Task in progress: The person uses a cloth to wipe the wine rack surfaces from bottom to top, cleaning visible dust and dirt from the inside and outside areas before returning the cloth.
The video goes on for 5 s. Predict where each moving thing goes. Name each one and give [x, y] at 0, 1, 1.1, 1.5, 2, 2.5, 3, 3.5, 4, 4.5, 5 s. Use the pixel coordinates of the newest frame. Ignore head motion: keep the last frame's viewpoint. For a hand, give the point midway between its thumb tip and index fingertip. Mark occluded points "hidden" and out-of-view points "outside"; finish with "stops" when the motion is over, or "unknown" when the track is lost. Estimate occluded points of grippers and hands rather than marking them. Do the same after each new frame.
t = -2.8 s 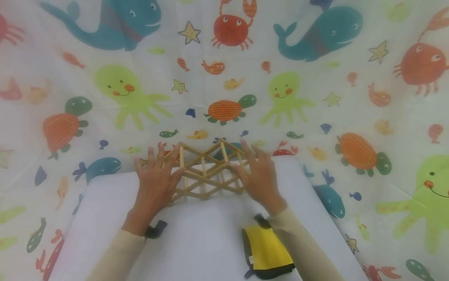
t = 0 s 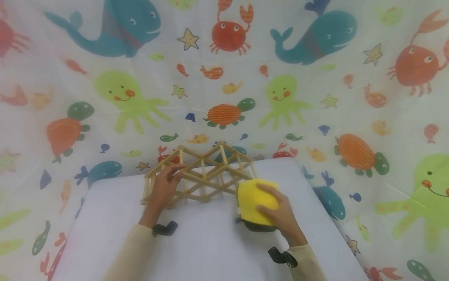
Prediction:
yellow cloth with dark edging: [256, 204] [232, 177] [231, 177] [230, 176] [224, 179] [220, 184] [208, 193] [191, 183] [199, 183] [187, 180] [201, 186]
right hand: [254, 195] [228, 170] [227, 170] [226, 171] [214, 182] [215, 182] [203, 188] [185, 177] [194, 181] [182, 182] [194, 189]

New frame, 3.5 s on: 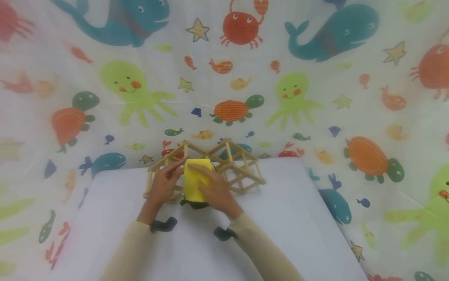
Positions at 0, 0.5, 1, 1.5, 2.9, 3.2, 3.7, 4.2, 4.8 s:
yellow cloth with dark edging: [197, 182] [205, 183] [194, 180] [207, 186] [224, 187] [225, 182] [236, 180] [246, 182] [234, 179]
right hand: [190, 174] [199, 178] [186, 179] [198, 187] [226, 183] [229, 178] [239, 174] [249, 176] [240, 175]

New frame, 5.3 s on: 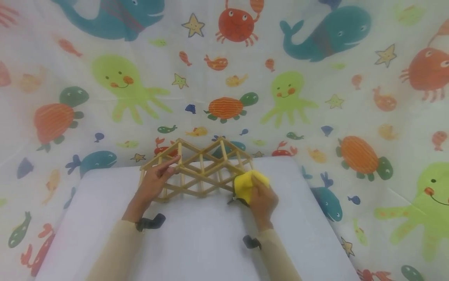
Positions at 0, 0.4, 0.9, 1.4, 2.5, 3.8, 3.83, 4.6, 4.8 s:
yellow cloth with dark edging: [247, 186] [226, 184] [203, 181] [189, 183] [175, 193] [201, 191] [200, 191] [193, 195] [191, 195]
left hand: [173, 162] [164, 164] [151, 175] [151, 178] [134, 189] stops
right hand: [252, 182] [232, 183] [207, 178] [190, 178] [174, 191] [205, 188] [204, 188] [196, 193] [194, 190]

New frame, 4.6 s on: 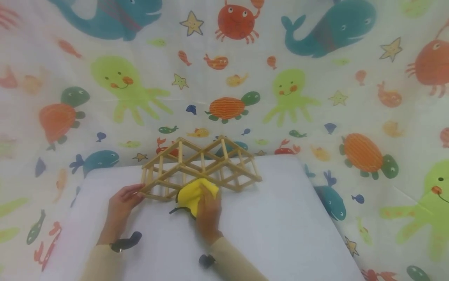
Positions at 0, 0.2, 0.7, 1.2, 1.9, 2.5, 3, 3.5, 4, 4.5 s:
yellow cloth with dark edging: [194, 195] [192, 195] [191, 195] [188, 199] [171, 189] [165, 191] [161, 193] [178, 196] [174, 196] [182, 197]
right hand: [197, 193] [195, 190] [194, 189] [188, 193] [172, 182] [165, 183] [159, 190] [173, 193] [171, 193] [179, 194]

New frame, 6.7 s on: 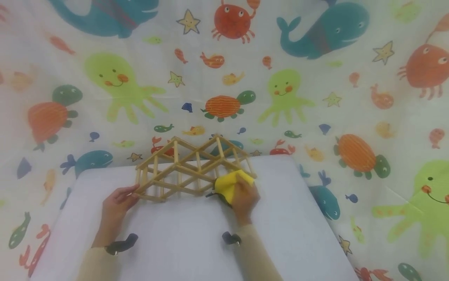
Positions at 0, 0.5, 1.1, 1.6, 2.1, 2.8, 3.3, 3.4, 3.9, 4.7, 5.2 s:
yellow cloth with dark edging: [230, 186] [222, 190] [229, 188] [225, 171] [237, 177] [240, 178] [253, 183] [253, 184] [250, 181] [241, 188] [210, 187]
right hand: [234, 180] [226, 183] [234, 181] [230, 165] [243, 169] [245, 169] [258, 175] [259, 176] [253, 172] [245, 182] [207, 182]

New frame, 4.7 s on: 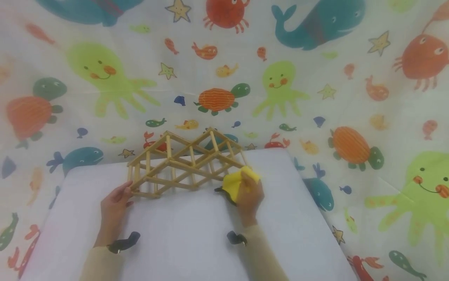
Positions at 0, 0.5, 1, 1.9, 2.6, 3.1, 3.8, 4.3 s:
yellow cloth with dark edging: [236, 183] [205, 183] [202, 181] [222, 189] [245, 179] [241, 176] [238, 179] [237, 182]
right hand: [240, 177] [202, 178] [203, 176] [228, 180] [248, 172] [246, 169] [242, 170] [240, 174]

